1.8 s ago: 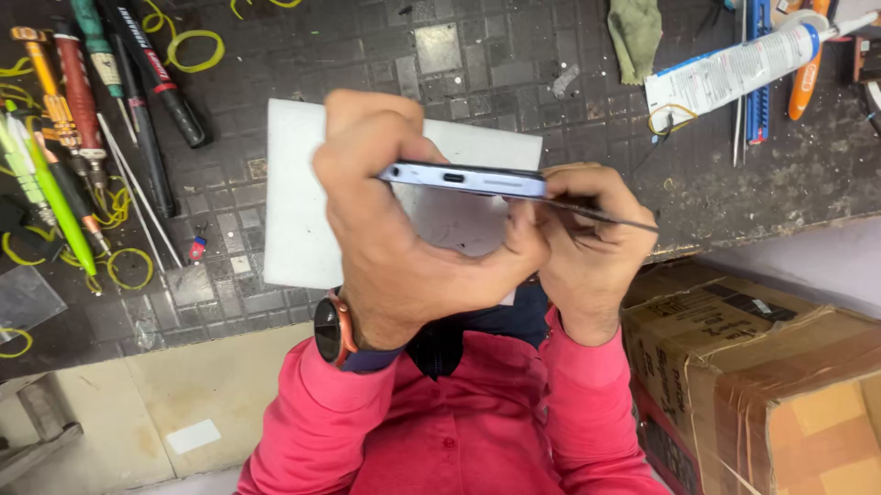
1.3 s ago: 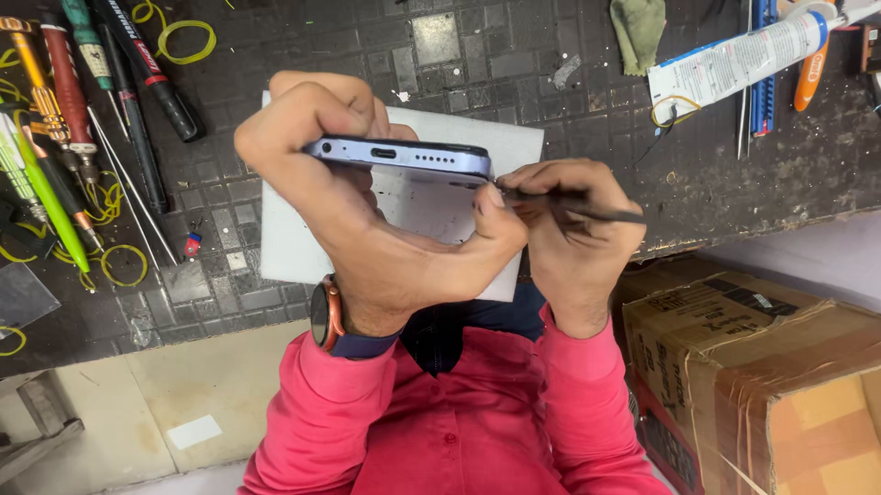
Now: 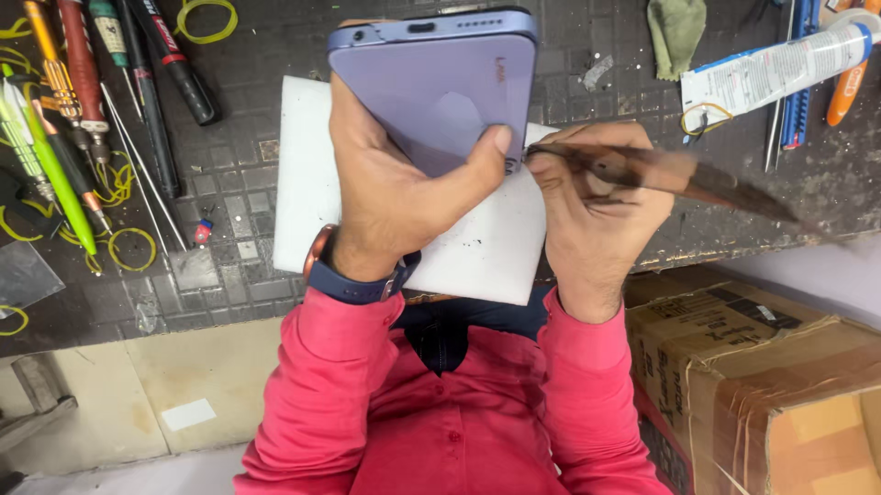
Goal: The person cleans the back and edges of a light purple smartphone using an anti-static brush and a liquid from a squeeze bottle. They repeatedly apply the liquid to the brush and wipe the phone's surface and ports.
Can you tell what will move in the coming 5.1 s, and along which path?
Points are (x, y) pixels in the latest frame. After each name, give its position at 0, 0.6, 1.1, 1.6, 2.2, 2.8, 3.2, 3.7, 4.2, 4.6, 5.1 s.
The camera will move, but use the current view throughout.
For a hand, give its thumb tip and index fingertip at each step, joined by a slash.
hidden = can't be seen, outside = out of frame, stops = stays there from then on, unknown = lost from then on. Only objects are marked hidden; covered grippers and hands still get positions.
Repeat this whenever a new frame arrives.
light purple smartphone: (438, 91) (348, 100) (375, 171) (417, 208) (413, 193) (409, 191) (408, 190) (408, 194) (395, 201) (394, 190) (391, 193)
black and orange plastic card: (681, 179) (475, 20) (446, 26) (496, 89) (490, 68) (485, 73) (486, 78) (488, 81) (481, 81) (504, 89) (501, 90)
white plastic squeeze bottle: hidden hidden outside outside (685, 103) (664, 122) (653, 125) (759, 64) (601, 15) (539, 32) (539, 32)
white foam pad: (413, 195) (412, 235) (438, 214) (441, 214) (455, 224) stops
left hand: (500, 135)/(429, 61) (356, 85)/(364, 34) (267, 164)/(376, 101) (317, 196)/(417, 138) (319, 184)/(415, 124) (313, 183)/(413, 121) (311, 182)/(414, 119) (313, 187)/(418, 129) (289, 192)/(388, 124) (293, 163)/(421, 116) (292, 165)/(409, 114)
right hand: (534, 152)/(568, 144) (552, 223)/(581, 186) (613, 157)/(602, 171) outside (732, 120)/(648, 105) (717, 123)/(635, 136) (705, 127)/(628, 138) (694, 88)/(722, 55) (627, 13)/outside (596, 120)/(778, 61) (600, 12)/outside

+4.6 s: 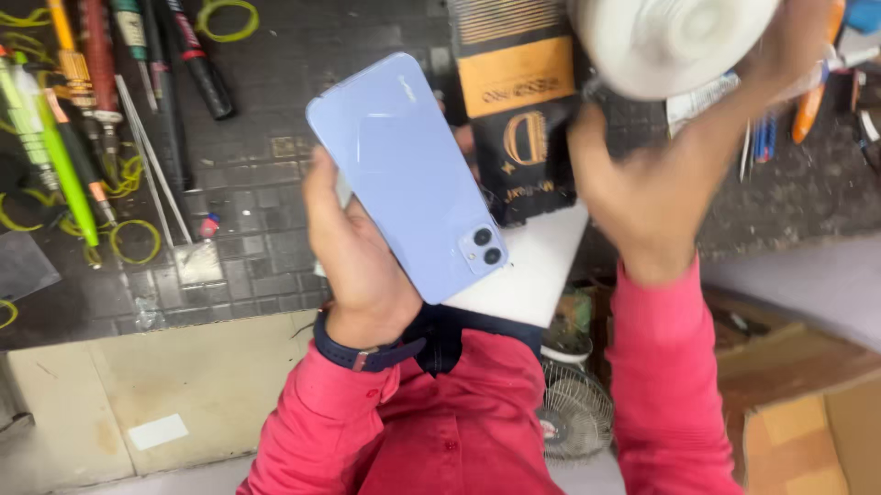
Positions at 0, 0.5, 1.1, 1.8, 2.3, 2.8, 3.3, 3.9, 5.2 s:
light purple smartphone: (406, 177) (404, 179) (408, 184) (424, 179) (426, 183) (423, 186) (423, 184) (428, 180) (404, 190)
black and orange plastic card: (516, 83) (514, 83) (516, 91) (551, 104) (568, 125) (585, 141) (591, 143) (659, 162) (652, 70)
left hand: (310, 146)/(434, 107) (309, 148)/(424, 103) (314, 155)/(425, 113) (337, 144)/(453, 117) (335, 144)/(465, 134) (327, 151)/(465, 141) (325, 153)/(469, 147) (332, 154)/(476, 149) (306, 166)/(435, 156)
right hand: (597, 117)/(768, 60) (603, 17)/outside (635, 120)/(735, 51) (537, 217)/(547, 182) (509, 227)/(506, 208) (507, 232)/(507, 222) (511, 227)/(510, 223) (527, 223)/(535, 228) (657, 203)/(735, 160)

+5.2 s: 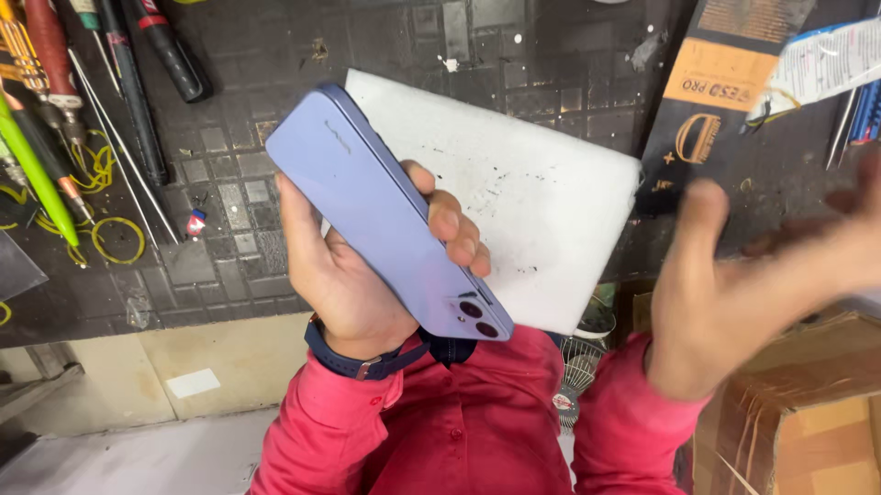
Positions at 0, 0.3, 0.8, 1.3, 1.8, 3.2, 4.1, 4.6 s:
light purple smartphone: (385, 213) (390, 212) (375, 204) (390, 209) (404, 217) (426, 215) (426, 205) (421, 211)
black and orange plastic card: (716, 85) (716, 85) (716, 85) (716, 85) (750, 108) (708, 41) (599, 74) (600, 130)
left hand: (272, 182)/(419, 177) (272, 183)/(428, 183) (257, 187)/(434, 180) (262, 183)/(445, 159) (282, 186)/(454, 157) (312, 181)/(475, 170) (319, 172)/(444, 141) (310, 169)/(454, 141)
right hand: (702, 223)/(818, 182) (483, 303)/(546, 275) (477, 273)/(513, 275) (648, 136)/(722, 82) (670, 181)/(734, 154) (545, 169)/(616, 122) (536, 220)/(563, 158) (532, 256)/(543, 212)

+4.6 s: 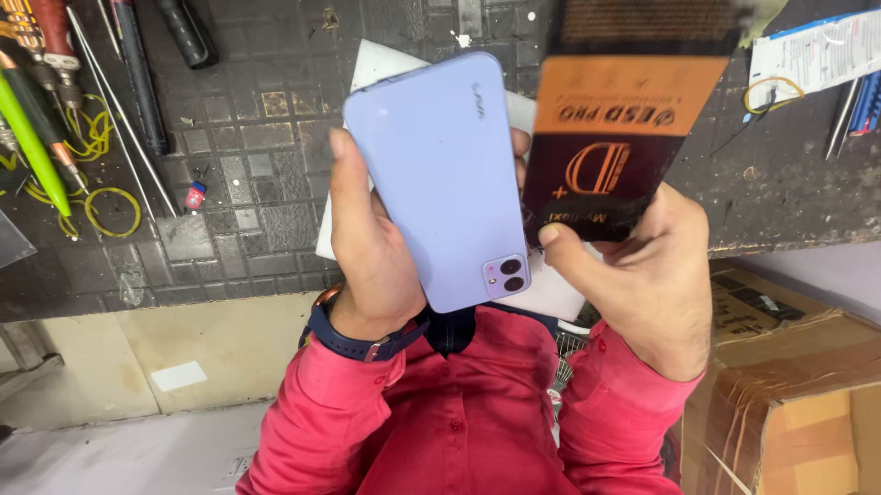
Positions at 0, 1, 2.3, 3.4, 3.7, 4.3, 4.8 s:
black and orange plastic card: (626, 99) (622, 119) (628, 129) (617, 120) (641, 128) (624, 121) (621, 120)
left hand: (331, 133)/(476, 111) (313, 143)/(475, 120) (325, 159)/(479, 147) (319, 156)/(470, 138) (317, 154)/(478, 149) (312, 158)/(474, 145) (311, 162)/(474, 148)
right hand: (546, 232)/(559, 189) (532, 244)/(534, 228) (536, 235)/(547, 231) (539, 231)/(542, 225) (540, 235)/(544, 232) (536, 230)/(537, 228) (538, 229)/(532, 227)

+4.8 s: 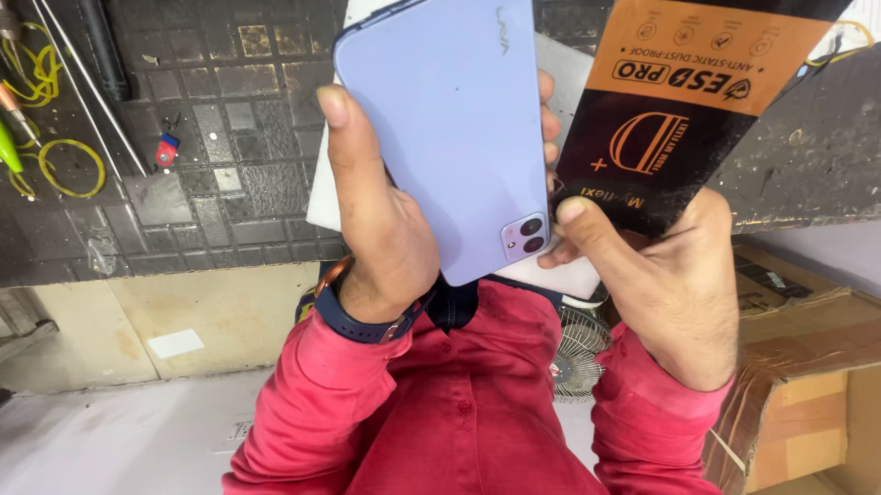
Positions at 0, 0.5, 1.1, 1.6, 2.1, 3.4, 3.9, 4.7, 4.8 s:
light purple smartphone: (449, 132) (454, 135) (443, 139) (444, 138) (437, 137) (472, 145) (483, 167) (497, 204) (499, 203)
black and orange plastic card: (695, 66) (714, 78) (707, 87) (713, 102) (719, 105) (765, 62) outside outside (834, 3)
left hand: (308, 111)/(503, 102) (310, 103)/(503, 100) (301, 108)/(492, 96) (300, 101)/(494, 98) (290, 101)/(492, 95) (336, 87)/(526, 98) (355, 85)/(539, 108) (406, 130)/(574, 159) (404, 134)/(575, 157)
right hand: (569, 201)/(562, 199) (568, 205)/(560, 188) (555, 210)/(551, 192) (554, 213)/(550, 187) (558, 216)/(566, 188) (558, 183)/(572, 150) (605, 139)/(627, 109) (591, 123)/(641, 51) (577, 116)/(622, 76)

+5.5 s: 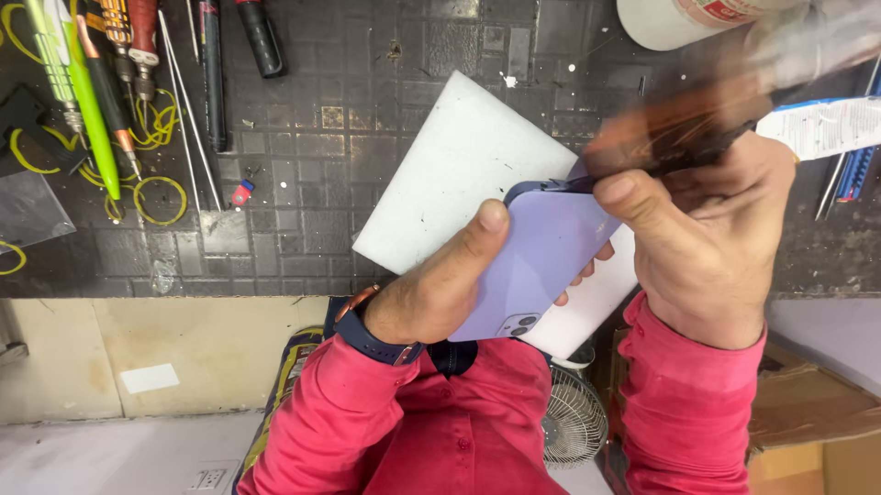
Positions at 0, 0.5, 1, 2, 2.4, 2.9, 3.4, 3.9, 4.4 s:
light purple smartphone: (534, 258) (538, 259) (537, 271) (575, 298) (601, 317) (597, 309) (603, 283) (607, 242) (601, 236)
black and orange plastic card: (716, 103) (690, 83) (692, 94) (587, 196) (847, 479) (865, 404) (803, 432) (869, 216) (825, 257)
left hand: (481, 203)/(587, 236) (492, 196)/(592, 237) (480, 206)/(589, 237) (572, 334)/(607, 268) (498, 352)/(642, 264) (492, 340)/(639, 256) (511, 306)/(638, 252) (520, 231)/(613, 199) (516, 226)/(617, 190)
right hand: (604, 189)/(620, 157) (603, 175)/(613, 162) (667, 223)/(655, 154) (741, 286)/(728, 247) (704, 385)/(718, 322) (721, 345)/(738, 285) (668, 287)/(704, 272) (674, 239)/(709, 197) (632, 235)/(681, 219)

